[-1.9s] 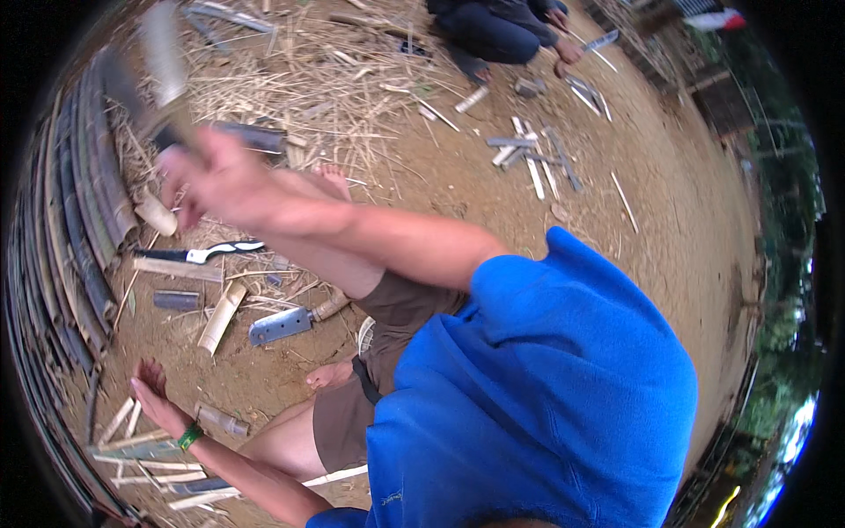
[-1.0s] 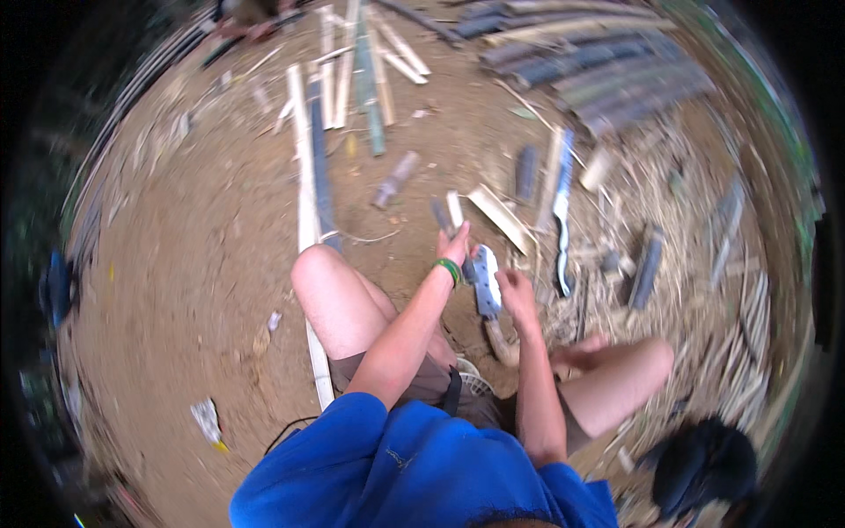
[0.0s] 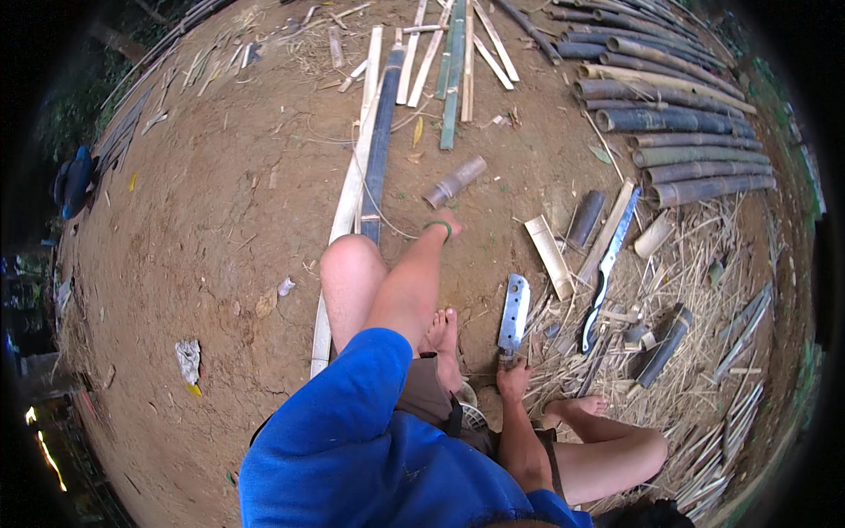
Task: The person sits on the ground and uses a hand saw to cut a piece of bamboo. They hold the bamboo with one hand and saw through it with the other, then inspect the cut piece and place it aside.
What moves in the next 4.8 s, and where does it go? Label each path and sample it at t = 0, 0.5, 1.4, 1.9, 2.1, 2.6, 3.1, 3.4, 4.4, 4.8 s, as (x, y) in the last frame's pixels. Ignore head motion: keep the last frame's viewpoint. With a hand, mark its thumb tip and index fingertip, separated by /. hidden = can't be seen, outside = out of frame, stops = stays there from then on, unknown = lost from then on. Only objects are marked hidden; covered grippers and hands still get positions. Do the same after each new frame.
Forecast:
wooden-handled machete: (511, 327) (505, 328) (572, 309) (541, 330) (528, 329) (518, 334) stops
short brown bamboo half-tube: (456, 181) (456, 179) (531, 249) (516, 289) (509, 291) (503, 295) (506, 296) stops
left hand: (457, 226)/(444, 215) (448, 209)/(433, 193) (520, 252)/(522, 239) (519, 302)/(514, 288) (515, 299)/(509, 290) (509, 299)/(505, 285) (510, 304)/(509, 283) (510, 304)/(509, 282) (504, 297)/(508, 279) (515, 303)/(512, 279)
right hand: (500, 366)/(520, 357) (486, 370)/(507, 361) (542, 326)/(538, 334) (521, 360)/(521, 367) (511, 361)/(513, 365) (510, 369)/(516, 372) (511, 371)/(515, 374) (509, 370)/(514, 373) (505, 369)/(508, 376) (503, 367)/(507, 372)

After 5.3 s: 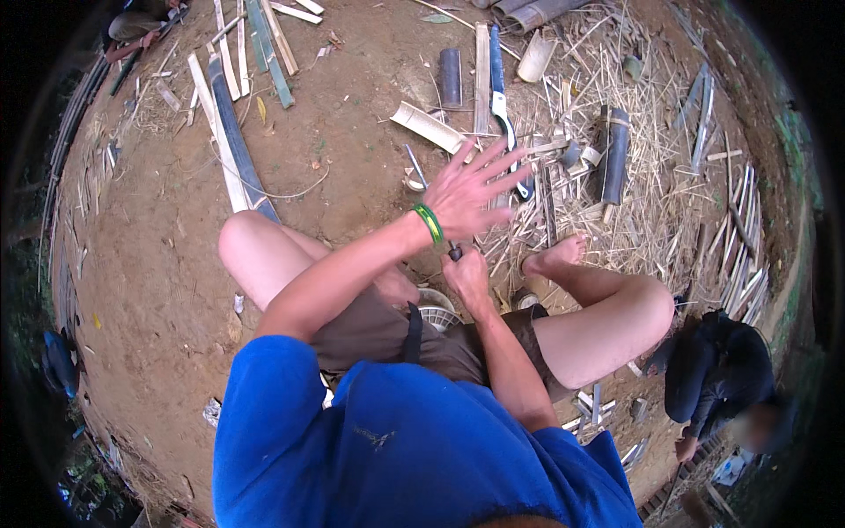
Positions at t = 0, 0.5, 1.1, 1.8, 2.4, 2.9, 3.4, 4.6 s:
wooden-handled machete: (450, 243) (459, 237) (443, 209) (462, 193) (448, 191) (456, 201) (444, 190) (447, 205)
short brown bamboo half-tube: (415, 186) (415, 186) (420, 182) (434, 178) (425, 169) (436, 180) (423, 168) (418, 245)
left hand: (521, 225)/(536, 168) (524, 215)/(544, 176) (418, 173)/(414, 171) (429, 166)/(423, 168) (353, 129)/(353, 127) (322, 135)/(324, 134) (413, 151)/(405, 162) (400, 150)/(387, 145)
right hand: (447, 258)/(457, 261) (452, 248)/(462, 259) (448, 251)/(455, 264) (463, 233)/(468, 242) (447, 223)/(462, 235) (461, 225)/(474, 250) (438, 199)/(452, 223) (451, 225)/(466, 233)

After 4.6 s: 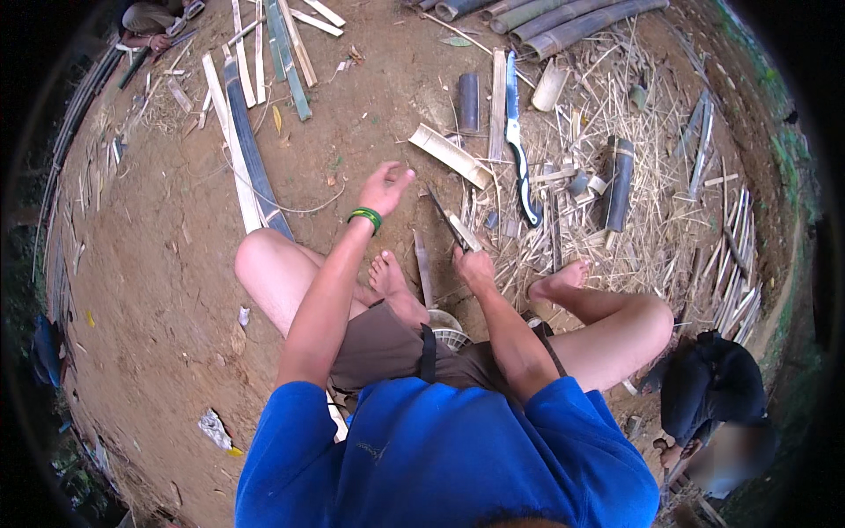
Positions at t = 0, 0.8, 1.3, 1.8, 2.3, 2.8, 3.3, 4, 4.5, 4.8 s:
wooden-handled machete: (452, 227) (490, 177) (480, 199) (459, 188) (454, 187) (442, 208) (432, 212) (425, 215) (430, 224) (424, 228)
short brown bamboo half-tube: (422, 267) (414, 243) (434, 234) (433, 221) (428, 200) (423, 201) (417, 204) hidden hidden hidden
left hand: (409, 174)/(395, 168) (411, 250)/(399, 250) (433, 225)/(428, 224) (429, 218)/(430, 207) (427, 192)/(425, 185) (426, 199)/(421, 195) (414, 199)/(415, 198) (395, 124)/(383, 102) (538, 97)/outside (470, 172)/(479, 136)
right hand: (456, 247)/(469, 255) (485, 205)/(487, 220) (476, 238)/(481, 233) (440, 213)/(442, 214) (450, 223)/(458, 227) (440, 246)/(454, 247) (436, 252)/(450, 248) stops

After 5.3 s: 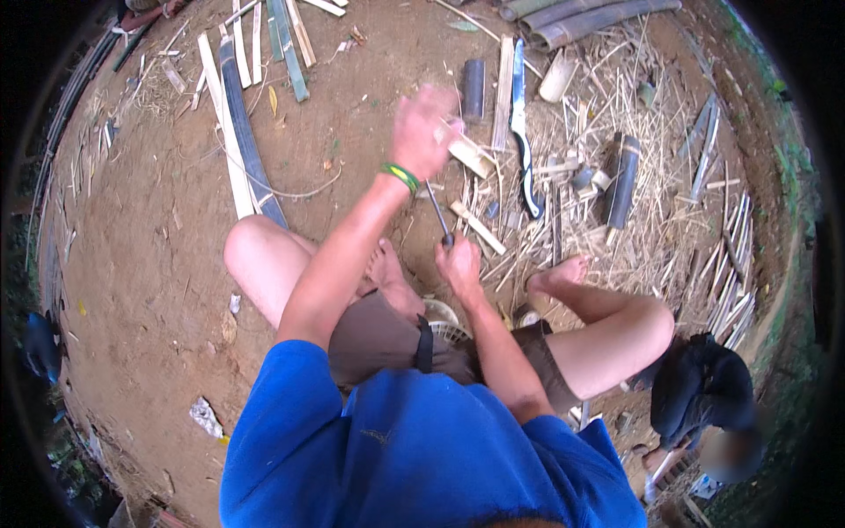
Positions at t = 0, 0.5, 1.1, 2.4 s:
wooden-handled machete: (434, 206) (427, 192) (428, 180) (435, 201)
short brown bamboo half-tube: hidden (412, 192) (415, 181) (447, 194)
left hand: (449, 131)/(447, 103) (412, 188)/(407, 187) (384, 146)/(364, 135) (434, 194)/(414, 174)
right hand: (436, 248)/(448, 245) (434, 238)/(445, 235) (437, 228)/(445, 225) (444, 242)/(451, 241)

